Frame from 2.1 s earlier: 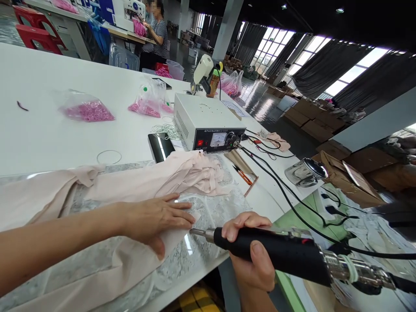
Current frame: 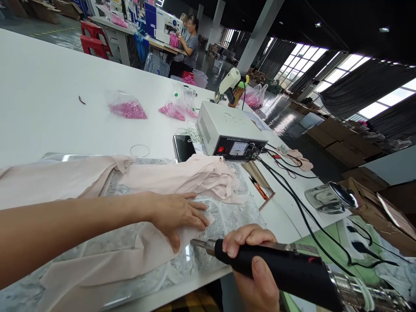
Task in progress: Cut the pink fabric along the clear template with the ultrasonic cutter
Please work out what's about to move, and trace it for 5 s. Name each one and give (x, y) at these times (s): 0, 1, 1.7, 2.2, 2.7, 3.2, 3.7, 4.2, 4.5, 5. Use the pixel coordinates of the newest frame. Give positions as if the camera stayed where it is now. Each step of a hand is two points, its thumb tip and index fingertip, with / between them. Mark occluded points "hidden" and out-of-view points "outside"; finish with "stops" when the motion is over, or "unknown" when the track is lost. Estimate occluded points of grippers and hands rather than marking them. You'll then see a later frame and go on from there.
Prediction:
black handheld ultrasonic cutter: (280, 270) (265, 277) (306, 261) (319, 270) (312, 261) (308, 257) (309, 255) (303, 251) (302, 249) (307, 253)
pale pink fabric piece: (146, 251) (145, 254) (133, 265) (157, 262) (181, 253) (186, 242) (186, 242) (184, 245) (184, 244) (184, 241)
left hand: (176, 244)/(207, 238) (177, 254)/(209, 239) (178, 273)/(184, 250) (179, 283)/(195, 260) (196, 242)/(204, 237) (199, 235)/(202, 231) (199, 232)/(206, 228) (201, 233)/(206, 225) (198, 233)/(206, 225) (190, 229)/(205, 226)
right hand: (259, 257)/(250, 246) (247, 271)/(238, 256) (289, 250)/(278, 235) (302, 257)/(291, 242) (297, 250)/(286, 237) (297, 246)/(286, 233) (296, 243)/(287, 231) (291, 240)/(282, 228) (288, 241)/(279, 228) (292, 242)/(281, 230)

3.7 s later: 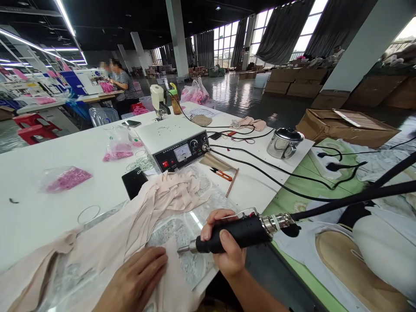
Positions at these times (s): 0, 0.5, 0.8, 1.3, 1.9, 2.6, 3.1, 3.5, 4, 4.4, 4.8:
black handheld ultrasonic cutter: (237, 235) (230, 235) (227, 234) (230, 236) (230, 234) (225, 228) (218, 226) (217, 226) (212, 226) (210, 224) (209, 224)
pale pink fabric piece: (146, 290) (145, 295) (148, 293) (151, 288) (154, 279) (152, 277) (146, 290) (143, 293) (143, 291) stops
left hand: (161, 268)/(172, 257) (163, 268)/(172, 253) (162, 269)/(173, 253) (155, 269)/(175, 253) (161, 263)/(176, 248) stops
right hand: (223, 231)/(216, 222) (216, 232)/(209, 223) (213, 234)/(206, 225) (216, 234)/(209, 225) (216, 233)/(211, 226) (211, 225)/(205, 217) (210, 225)/(206, 216) (211, 224)/(205, 216) (203, 223)/(199, 220) (201, 221)/(197, 217) (199, 222)/(195, 217)

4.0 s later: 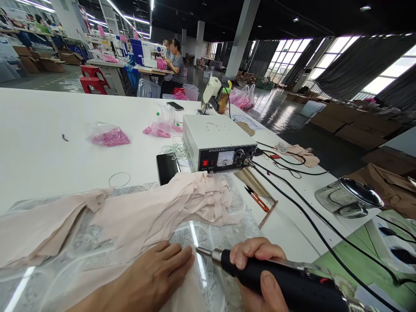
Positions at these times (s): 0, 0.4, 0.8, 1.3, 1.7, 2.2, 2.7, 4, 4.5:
black handheld ultrasonic cutter: (283, 282) (282, 279) (280, 277) (299, 287) (311, 302) (302, 289) (305, 298) outside outside
left hand: (183, 271)/(197, 263) (181, 271)/(198, 263) (180, 274)/(197, 262) (178, 271)/(198, 262) (172, 270)/(198, 264) (166, 271)/(198, 267) (166, 270)/(197, 268) (179, 288)/(196, 267) (182, 295)/(198, 271)
right hand: (267, 269)/(258, 258) (265, 265)/(256, 253) (263, 264)/(252, 252) (277, 274)/(264, 259) (286, 289)/(272, 270) (272, 272)/(262, 256) (278, 283)/(265, 265) (305, 309)/(286, 284) (302, 310)/(283, 286)

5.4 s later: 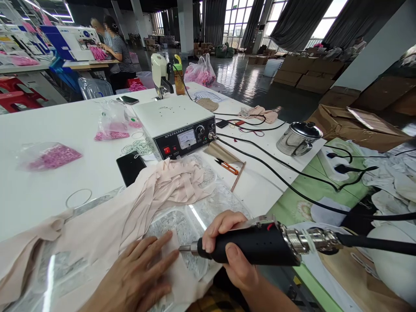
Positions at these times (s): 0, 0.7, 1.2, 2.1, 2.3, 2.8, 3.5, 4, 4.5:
black handheld ultrasonic cutter: (260, 244) (273, 253) (279, 258) (276, 261) (273, 262) (299, 263) (305, 272) (307, 277) (306, 280)
pale pink fabric piece: (140, 282) (138, 287) (135, 291) (133, 294) (133, 294) (118, 289) (121, 286) (126, 286) (123, 295)
left hand: (167, 280)/(181, 252) (173, 293)/(184, 259) (179, 300)/(186, 264) (178, 302)/(187, 267) (177, 300)/(187, 268) (168, 284)/(176, 252) (177, 300)/(185, 265) (184, 303)/(194, 267) (190, 306)/(201, 270)
right hand: (228, 246)/(222, 233) (255, 253)/(242, 239) (260, 259)/(245, 246) (248, 261)/(236, 246) (241, 261)/(233, 248) (271, 263)/(255, 247) (278, 275)/(260, 255) (280, 283)/(264, 261) (289, 278)/(270, 258)

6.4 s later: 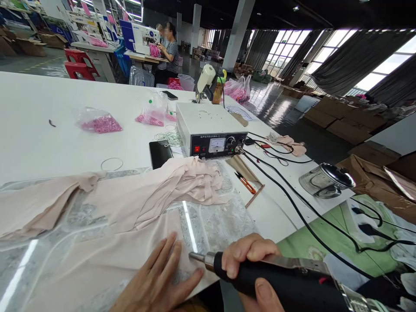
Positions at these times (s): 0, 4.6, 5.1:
pale pink fabric piece: (124, 264) (56, 247) (56, 247)

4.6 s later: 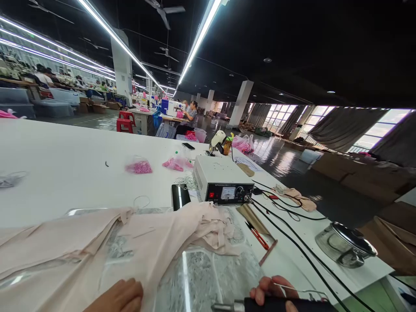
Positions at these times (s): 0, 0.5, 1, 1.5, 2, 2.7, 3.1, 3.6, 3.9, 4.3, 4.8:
black handheld ultrasonic cutter: hidden hidden outside outside (291, 285) (285, 279) (280, 273) (276, 271) (273, 269) stops
sheer pale pink fabric piece: hidden (124, 279) (135, 288) (150, 280) (159, 277) (158, 280) (158, 280) (156, 282) stops

